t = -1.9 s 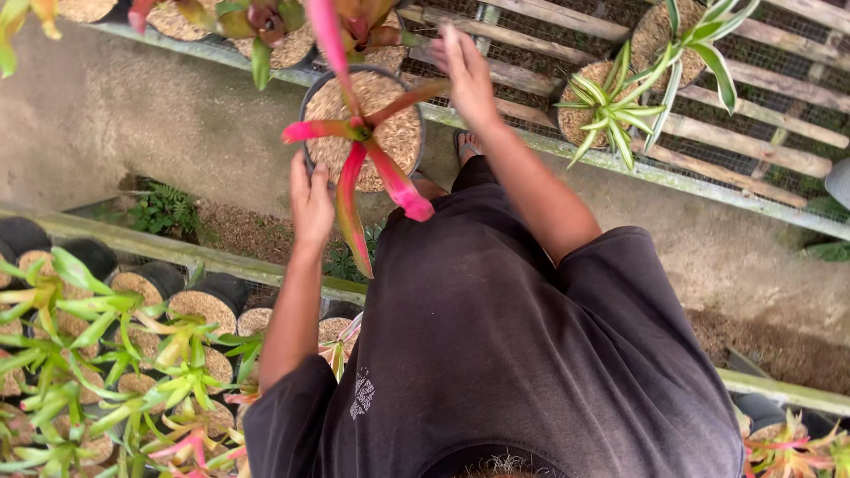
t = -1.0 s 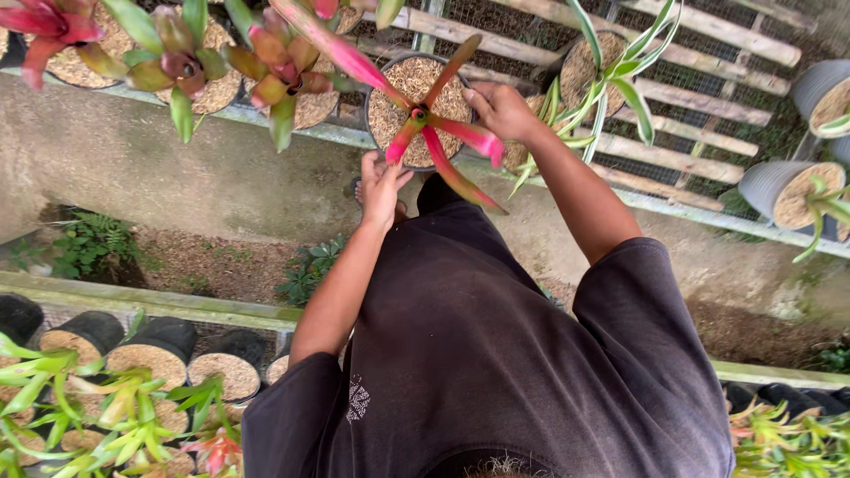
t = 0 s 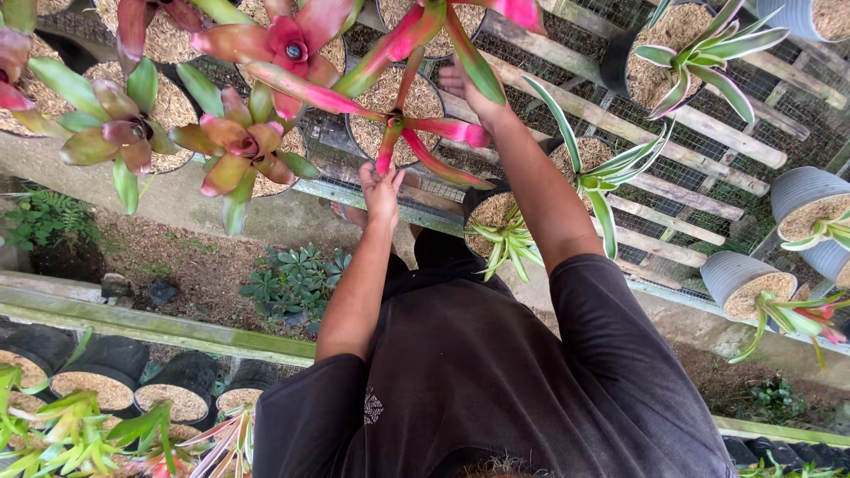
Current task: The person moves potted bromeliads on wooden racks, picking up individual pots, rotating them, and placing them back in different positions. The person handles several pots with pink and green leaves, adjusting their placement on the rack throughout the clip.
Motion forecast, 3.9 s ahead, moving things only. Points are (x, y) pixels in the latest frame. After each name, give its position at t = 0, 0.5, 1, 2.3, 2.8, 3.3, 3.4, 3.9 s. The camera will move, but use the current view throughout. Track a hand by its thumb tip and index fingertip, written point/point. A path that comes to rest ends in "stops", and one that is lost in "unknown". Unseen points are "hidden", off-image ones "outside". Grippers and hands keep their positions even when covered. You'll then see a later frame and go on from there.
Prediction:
left hand: (394, 149)/(377, 142) (395, 140)/(376, 129) (391, 140)/(373, 130) (295, 424)/(293, 410) (385, 442)/(383, 432) (444, 465)/(441, 456) (435, 466)/(432, 458) outside
right hand: (442, 31)/(434, 36) (453, 20)/(441, 20) (454, 35)/(444, 35) (305, 428)/(292, 413) (314, 422)/(303, 417) (337, 431)/(328, 426) (339, 435)/(331, 430) outside

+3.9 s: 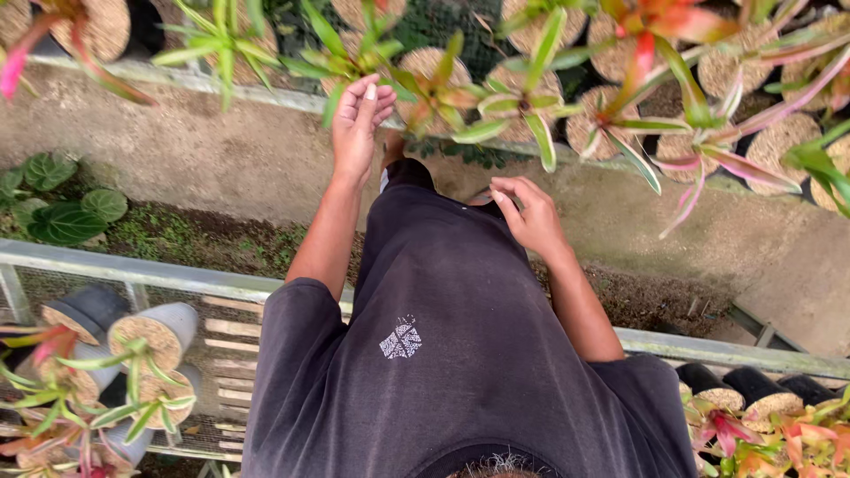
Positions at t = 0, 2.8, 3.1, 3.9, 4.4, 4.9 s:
potted bromeliad with red rosette: hidden hidden outside (470, 36) (525, 124) (500, 187)
right hand: (497, 194)/(495, 183) (426, 95)/(426, 86) (476, 9)/outside (460, 107)/(470, 91) (507, 168)/(523, 155) (477, 215)/(496, 207)

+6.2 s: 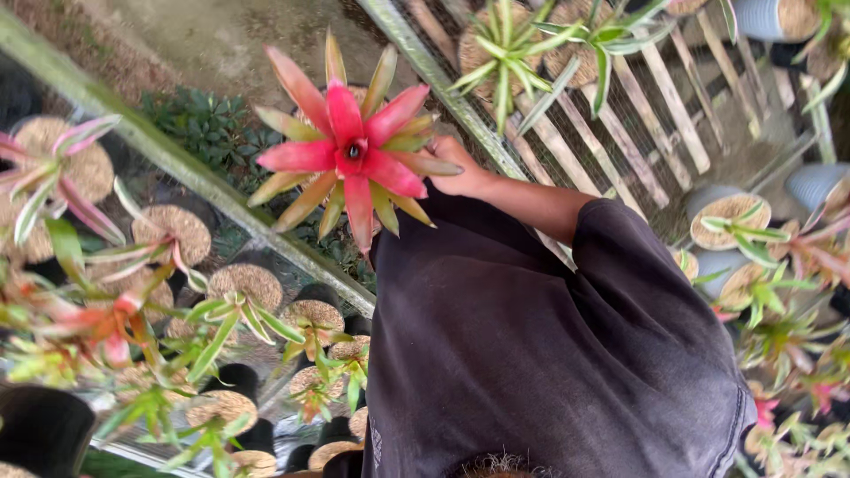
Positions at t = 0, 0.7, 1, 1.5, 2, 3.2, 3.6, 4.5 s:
potted bromeliad with red rosette: (351, 153) (647, 222) (596, 207) (610, 166) (619, 171) stops
potted bromeliad with pink-tipped green leaves: (171, 301) (217, 55) (277, 108) (389, 102) (410, 122) (371, 160) (360, 158) outside
left hand: (62, 422)/(82, 413) (228, 147)/(228, 138) (276, 182)/(274, 169) (357, 174)/(349, 164) (373, 185)/(368, 189) (353, 179)/(337, 144) (346, 174)/(334, 138) (337, 55)/(334, 38)
right hand: (405, 151)/(388, 143) (619, 237)/(602, 225) (588, 211)/(578, 204) (597, 173)/(590, 173) (525, 150)/(518, 129) (416, 155)/(404, 149) (407, 154)/(397, 149) (426, 10)/(414, 11)

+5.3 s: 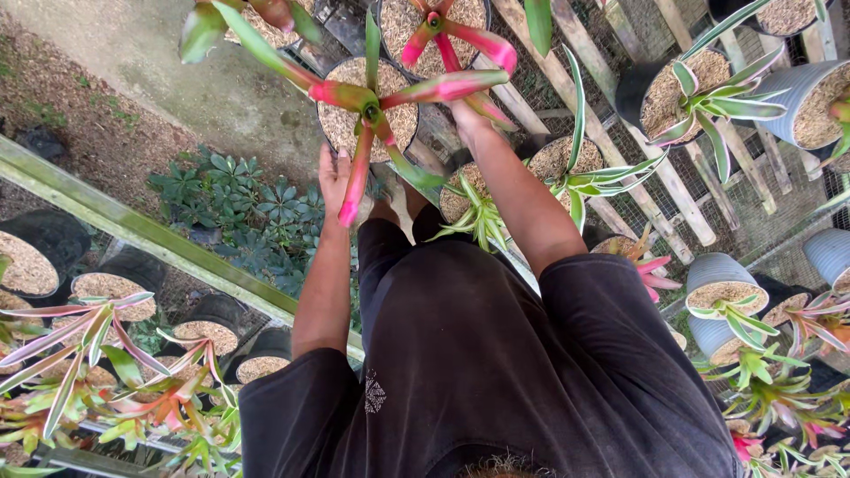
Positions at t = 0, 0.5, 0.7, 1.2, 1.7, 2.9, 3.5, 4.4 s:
potted bromeliad with pink-tipped green leaves: (368, 109) (357, 109) (348, 109) (339, 125) (339, 125) (316, 168) (372, 193) (380, 185)
left hand: (343, 145)/(335, 129) (338, 137)/(337, 119) (341, 138)/(339, 120) (336, 129)/(328, 113) (309, 136)/(314, 129) (319, 96)/(329, 83) (328, 96)/(340, 87) (332, 93)/(345, 87)
right hand: (432, 80)/(428, 73) (445, 80)/(447, 73) (445, 82)/(434, 81) (429, 145)/(434, 125) (405, 221)/(405, 214) (396, 183)/(402, 167) (457, 226)/(447, 216) (461, 211)/(449, 203)

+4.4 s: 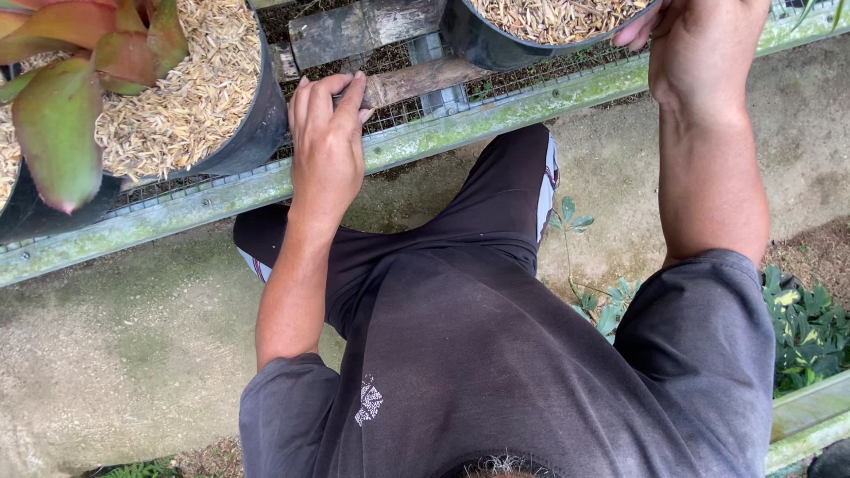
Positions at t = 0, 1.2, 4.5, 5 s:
potted bromeliad with pink-tipped green leaves: (551, 13) (493, 23) (285, 73) (297, 68)
left hand: (359, 111)/(360, 79) (370, 125)/(371, 100) (282, 190)/(269, 186) (297, 194)/(283, 190)
right hand: outside outside/(594, 3) unknown

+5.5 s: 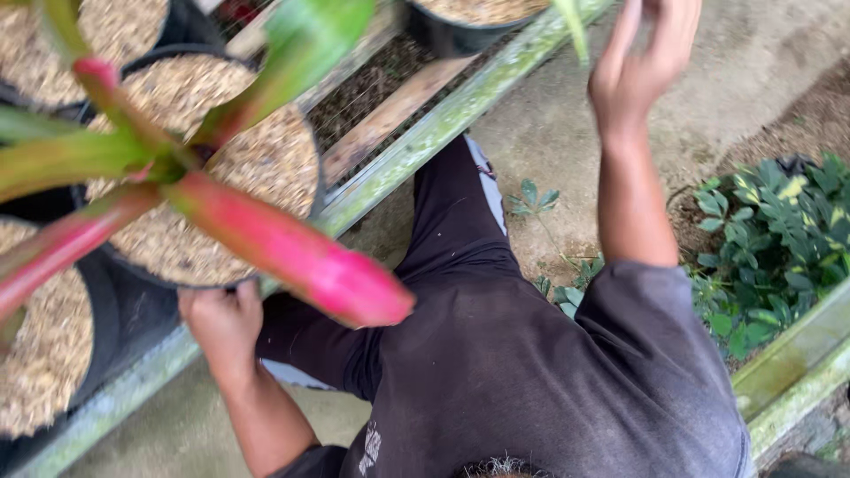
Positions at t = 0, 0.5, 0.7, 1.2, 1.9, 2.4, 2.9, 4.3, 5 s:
potted bromeliad with pink-tipped green leaves: (202, 170) (202, 160) (200, 164) (207, 166) (195, 157) (209, 163) (154, 128) stops
left hand: (245, 273)/(234, 259) (253, 245)/(244, 231) (260, 237)/(245, 227) (265, 241)/(247, 226) (259, 251)/(244, 235) (260, 270)/(244, 255) (283, 288)/(255, 272) (281, 248)/(264, 251) (199, 236)/(214, 250)
right hand: outside (326, 65)/(322, 78) (305, 69)/(288, 87) (333, 65)/(344, 93) (318, 97)/(309, 100) (555, 99)/(536, 95) (580, 238)/(596, 242) (522, 159)/(535, 162) (683, 314)/(716, 324)

